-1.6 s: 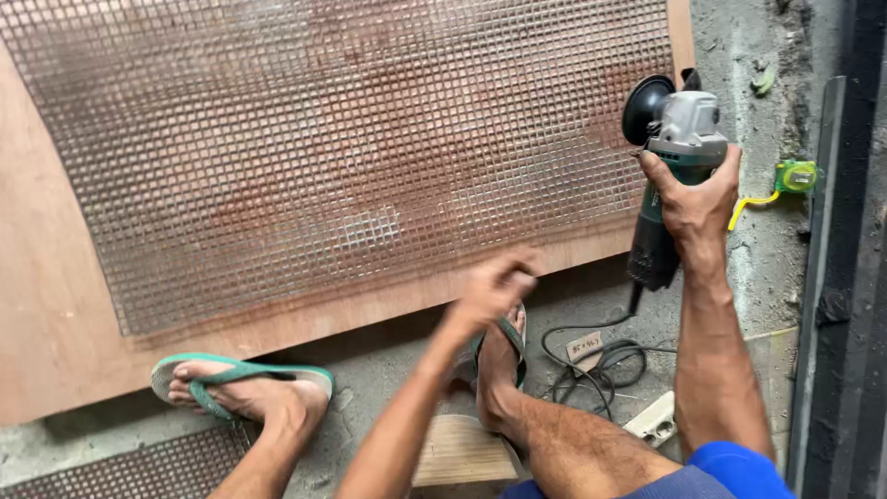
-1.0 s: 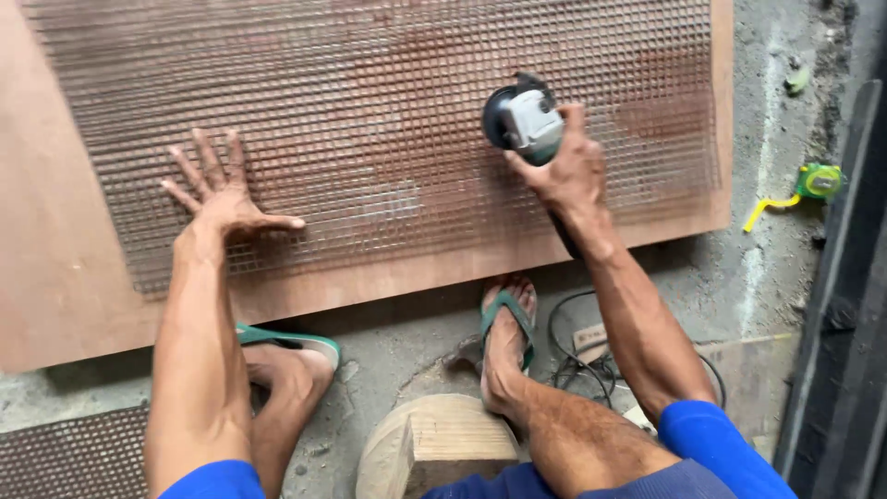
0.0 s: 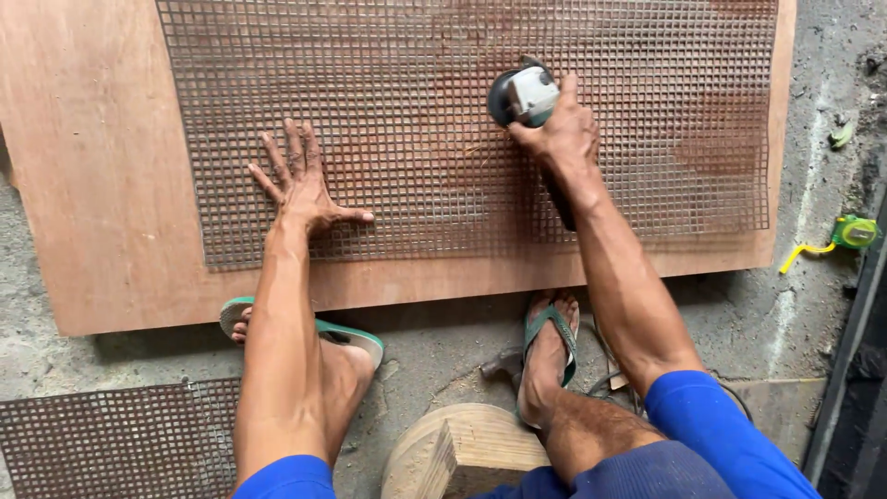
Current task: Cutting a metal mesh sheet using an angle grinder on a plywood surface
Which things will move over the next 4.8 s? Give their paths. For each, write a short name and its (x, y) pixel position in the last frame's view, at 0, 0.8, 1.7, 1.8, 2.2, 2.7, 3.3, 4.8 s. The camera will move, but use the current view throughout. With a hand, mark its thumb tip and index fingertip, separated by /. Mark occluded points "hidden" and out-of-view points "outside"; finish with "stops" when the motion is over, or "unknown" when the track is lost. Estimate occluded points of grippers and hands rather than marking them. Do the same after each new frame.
corded angle grinder: (538, 111) (472, 90) (497, 91) (475, 86) (667, 95) (707, 131) (514, 46) (557, 50)
left hand: (368, 220)/(306, 129) (348, 239)/(289, 144) (348, 227)/(291, 133) (348, 227)/(290, 132) (343, 231)/(286, 135) (349, 229)/(290, 136) (334, 238)/(278, 143) (334, 244)/(275, 156)
right hand: (518, 122)/(564, 87) (462, 98)/(499, 68) (486, 113)/(532, 60) (462, 103)/(509, 53) (645, 99)/(695, 83) (682, 133)/(733, 123) (510, 58)/(546, 26) (546, 63)/(593, 24)

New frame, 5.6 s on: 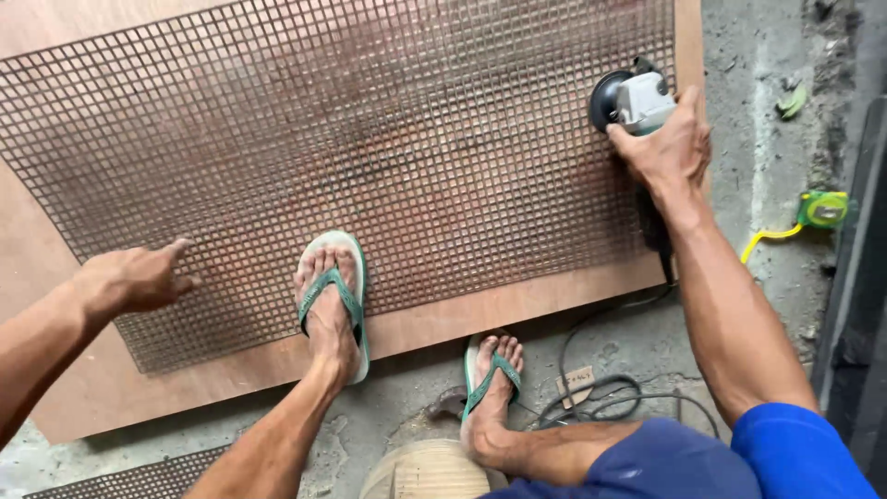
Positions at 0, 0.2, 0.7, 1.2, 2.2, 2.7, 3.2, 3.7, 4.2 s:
corded angle grinder: (646, 125) (618, 105) (479, 65) (422, 105) (355, 39) outside (382, 72) (653, 9) (446, 16)
left hand: (198, 254)/(191, 214) (247, 195)/(267, 142) (265, 72)/(256, 18) (251, 65)/(245, 16) (251, 59)/(239, 8) (255, 53)/(244, 4) (256, 62)/(251, 15) (245, 54)/(236, 6) (244, 52)/(237, 5)
right hand: (616, 123)/(672, 101) (589, 112)/(639, 89) (458, 74)/(498, 45) (411, 113)/(441, 86) (338, 48)/outside outside (367, 79)/(412, 43) (623, 4)/outside (441, 27)/outside

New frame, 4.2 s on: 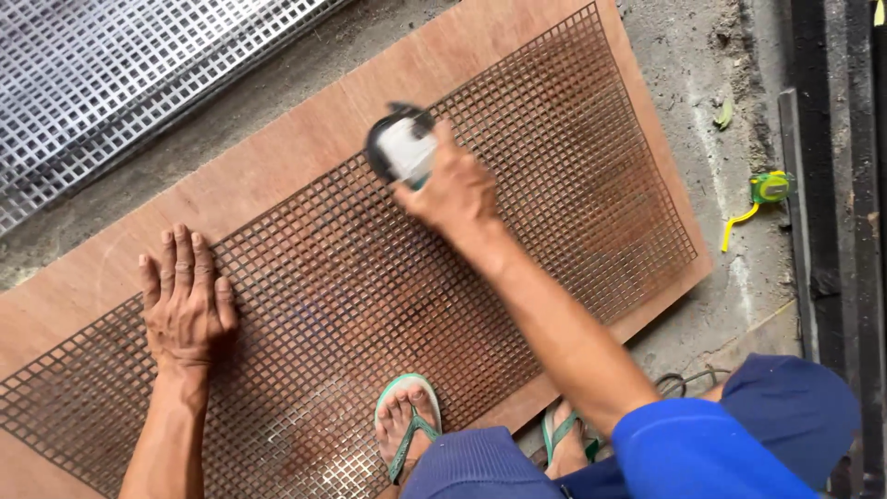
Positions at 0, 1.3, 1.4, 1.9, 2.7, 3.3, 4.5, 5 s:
corded angle grinder: (413, 164) (456, 106) (447, 100) (601, 19) (534, 74) (334, 225) (587, 126) (610, 96)
left hand: (223, 277)/(193, 233) (225, 271)/(192, 227) (227, 272)/(191, 228) (225, 268)/(190, 222) (233, 270)/(200, 225) (215, 272)/(186, 228) (203, 278)/(162, 231) (210, 281)/(169, 234)
right hand: (410, 174)/(442, 129) (454, 118)/(487, 77) (440, 113)/(481, 55) (576, 32)/outside (505, 86)/(556, 47) (328, 247)/(355, 184) (568, 128)/(610, 111) (588, 99)/(641, 73)

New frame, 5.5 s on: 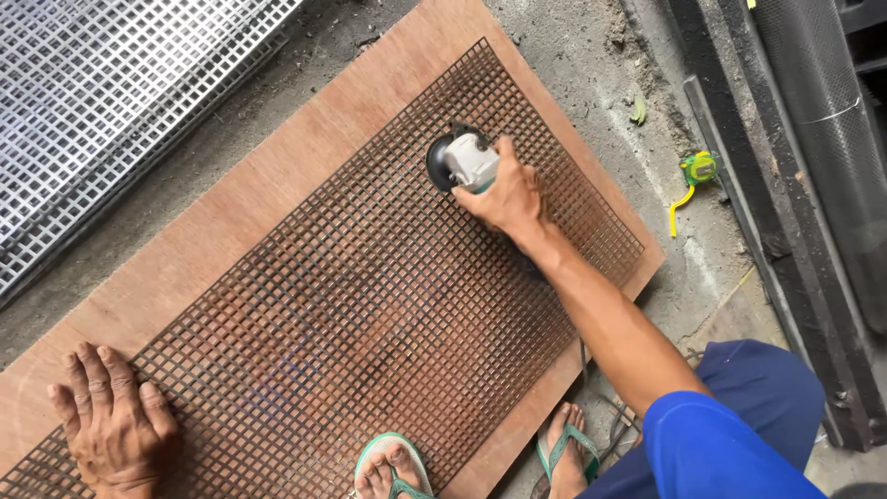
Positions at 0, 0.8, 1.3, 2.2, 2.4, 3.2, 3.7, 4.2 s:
corded angle grinder: (477, 175) (510, 95) (364, 275) (537, 113) (502, 91) (548, 199) (532, 171) (453, 94)
left hand: (151, 388)/(103, 350) (161, 389)/(115, 355) (153, 403)/(103, 368) (150, 396)/(103, 357) (154, 394)/(109, 355) (137, 407)/(84, 370) (132, 412)/(77, 376) (146, 425)/(91, 391)
right hand: (464, 183)/(494, 152) (490, 103)/(530, 76) (366, 278)/(385, 245) (514, 118)/(554, 87) (481, 101)/(519, 71) (527, 203)/(567, 179) (514, 173)/(550, 158) (439, 106)/(478, 78)

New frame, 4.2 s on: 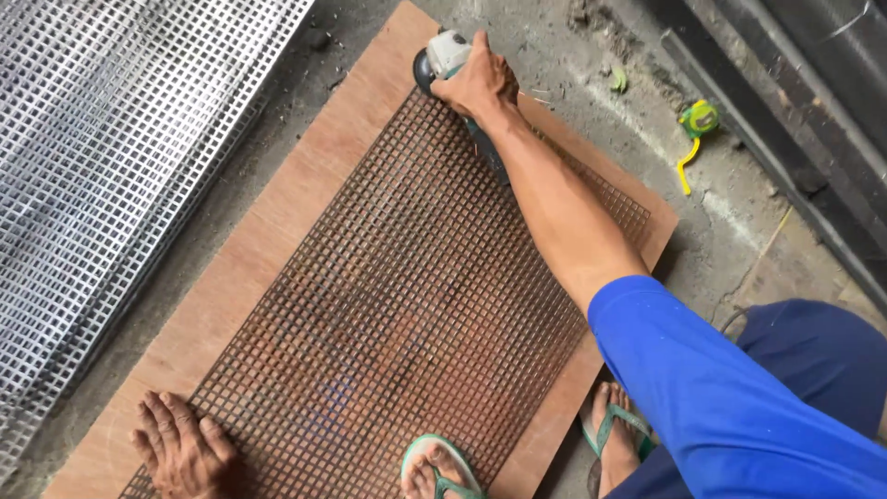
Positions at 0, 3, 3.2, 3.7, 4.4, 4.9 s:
corded angle grinder: (452, 67) (591, 263) (614, 272) (591, 328) (640, 258) (585, 380)
left hand: (211, 422)/(168, 396) (242, 479)/(256, 467) (391, 417)/(313, 398) (430, 491)/(330, 452) outside/(364, 458) outside/(375, 466)
right hand: (439, 84)/(475, 42) (577, 274)/(624, 252) (593, 278)/(637, 262) (574, 336)/(617, 308) (619, 265)/(663, 244) (568, 380)/(605, 349)

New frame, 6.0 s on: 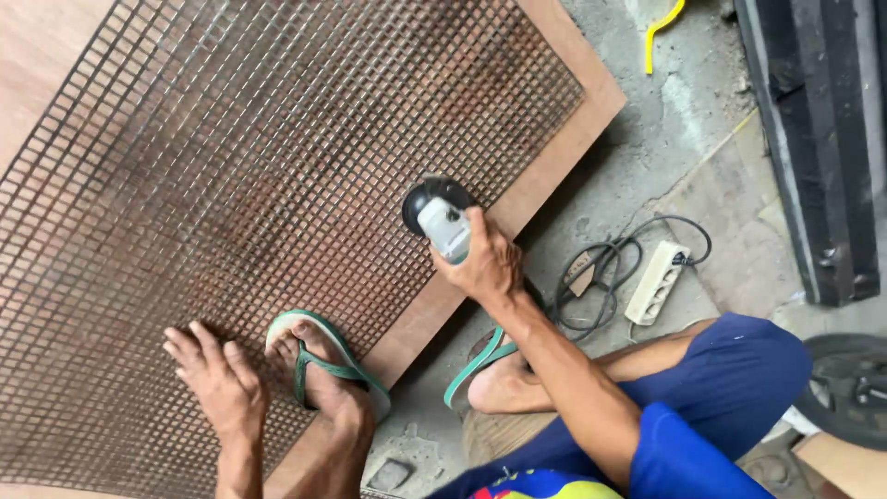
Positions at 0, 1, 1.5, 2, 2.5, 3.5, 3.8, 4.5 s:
corded angle grinder: (448, 238) (519, 94) (587, 92) (655, 16) (613, 22) (661, 5) (570, 50) (588, 110)
left hand: (234, 347)/(198, 322) (292, 305)/(246, 285) (301, 298)/(254, 277) (306, 294)/(260, 272) (311, 290)/(265, 268) (315, 287)/(272, 265) stops
right hand: (442, 241)/(467, 213) (508, 105)/(540, 70) (564, 97)/(606, 66) (623, 17)/outside (581, 38)/outside (625, 15)/outside (548, 64)/(596, 22) (561, 115)/(601, 85)

